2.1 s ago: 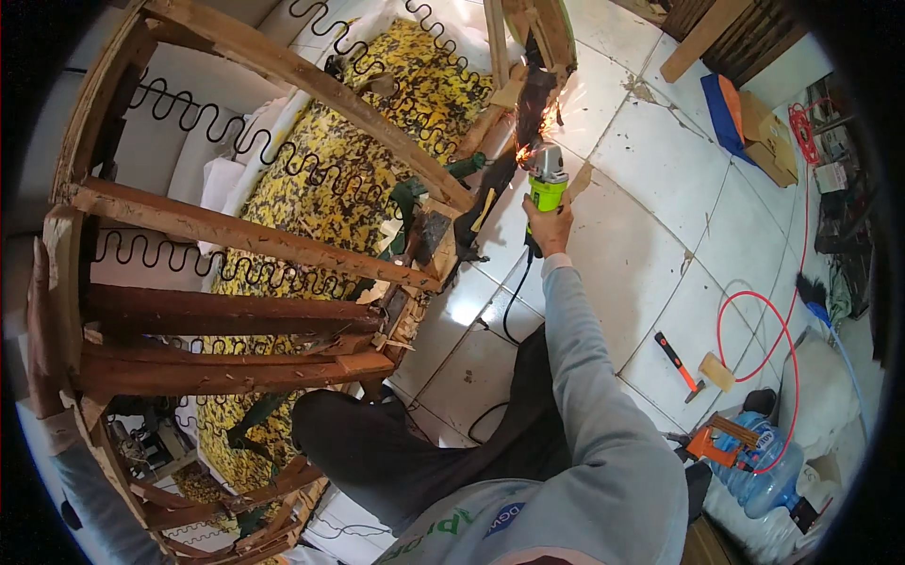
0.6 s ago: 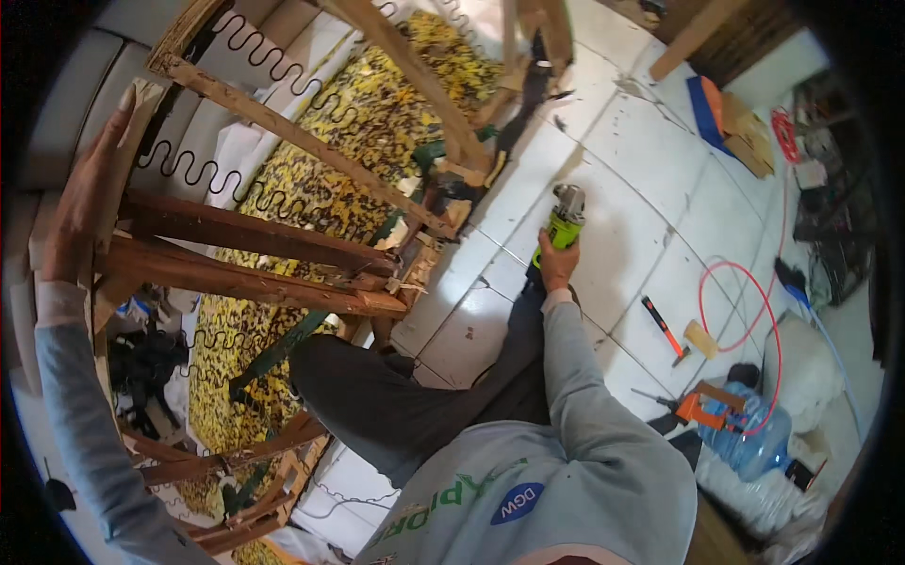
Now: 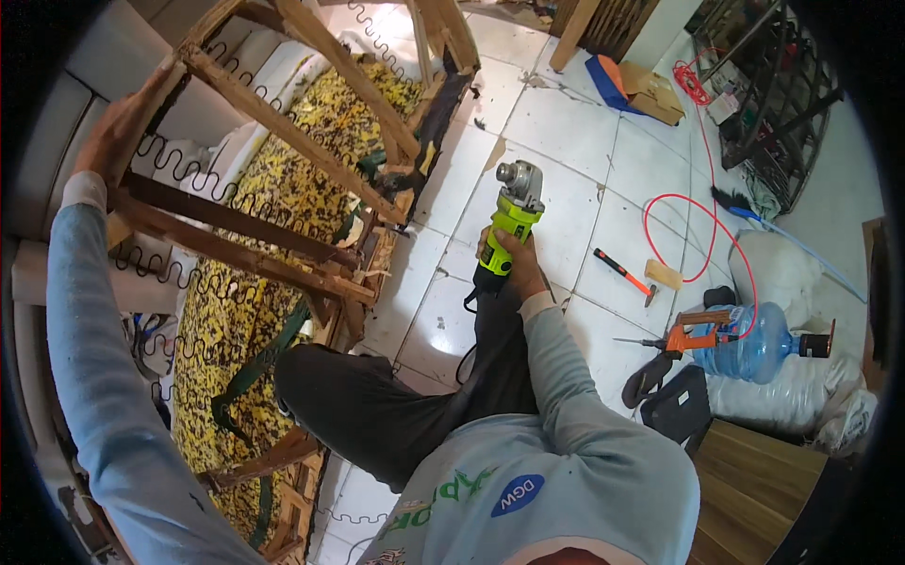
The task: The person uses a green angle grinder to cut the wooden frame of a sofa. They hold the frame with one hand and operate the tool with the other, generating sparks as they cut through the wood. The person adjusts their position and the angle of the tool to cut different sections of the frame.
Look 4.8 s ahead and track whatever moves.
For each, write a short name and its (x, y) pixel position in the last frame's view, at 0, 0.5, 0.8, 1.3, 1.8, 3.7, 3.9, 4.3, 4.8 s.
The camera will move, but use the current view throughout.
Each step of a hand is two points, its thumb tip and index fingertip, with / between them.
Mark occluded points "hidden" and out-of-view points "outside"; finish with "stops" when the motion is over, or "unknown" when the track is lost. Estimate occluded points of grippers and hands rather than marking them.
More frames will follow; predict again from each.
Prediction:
green angle grinder: (509, 226) (467, 248) (452, 261) (454, 262) (468, 245) (435, 262) (438, 265) (445, 268) (452, 265)
left hand: (161, 72)/(143, 110) (417, 288)/(384, 240) (449, 334)/(425, 312) (448, 334)/(426, 317) (467, 355)/(438, 314) (416, 349)/(388, 334) (408, 367)/(376, 341) (406, 375)/(375, 347) (407, 374)/(376, 345)
right hand: (497, 233)/(492, 217) (472, 238)/(452, 232) (452, 244)/(441, 247) (449, 251)/(441, 250) (457, 248)/(452, 244) (433, 254)/(429, 260) (426, 265)/(425, 265) (431, 267)/(431, 267) (435, 267)/(435, 267)

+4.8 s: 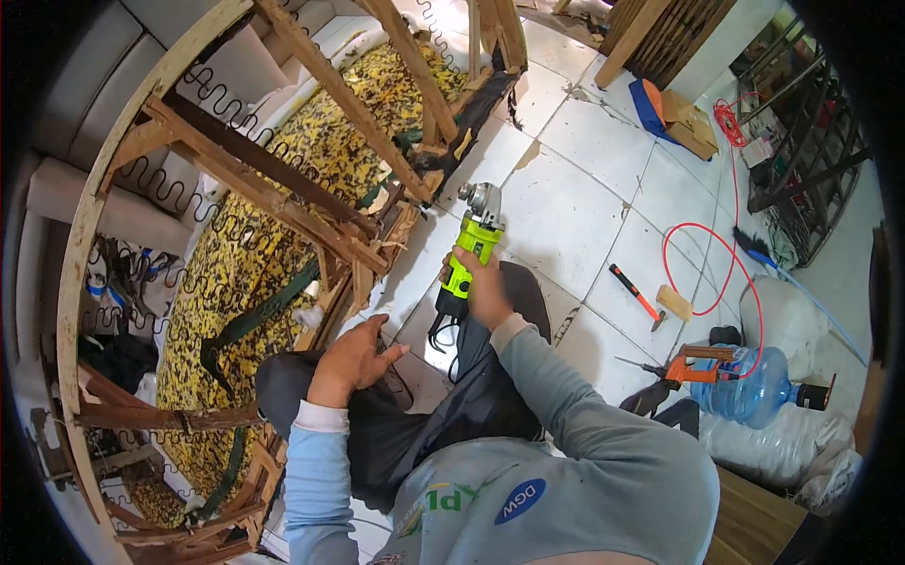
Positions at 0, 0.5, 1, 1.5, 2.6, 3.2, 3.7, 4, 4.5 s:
green angle grinder: (471, 251) (471, 257) (467, 263) (466, 258) (463, 255) (479, 243) (527, 182) (548, 216) (579, 302)
left hand: (406, 350)/(381, 317) (409, 343)/(385, 310) (409, 343)/(385, 312) (403, 347)/(378, 316) (405, 347)/(380, 315) (411, 343)/(385, 313) (422, 343)/(400, 323) (367, 382)/(345, 367) (320, 401)/(314, 390)
right hand: (454, 250)/(454, 250) (454, 265)/(452, 257) (463, 269)/(446, 255) (470, 256)/(447, 249) (468, 252)/(444, 249) (482, 235)/(460, 234) (518, 170)/(502, 170) (517, 192)/(513, 197) (557, 272)/(556, 280)

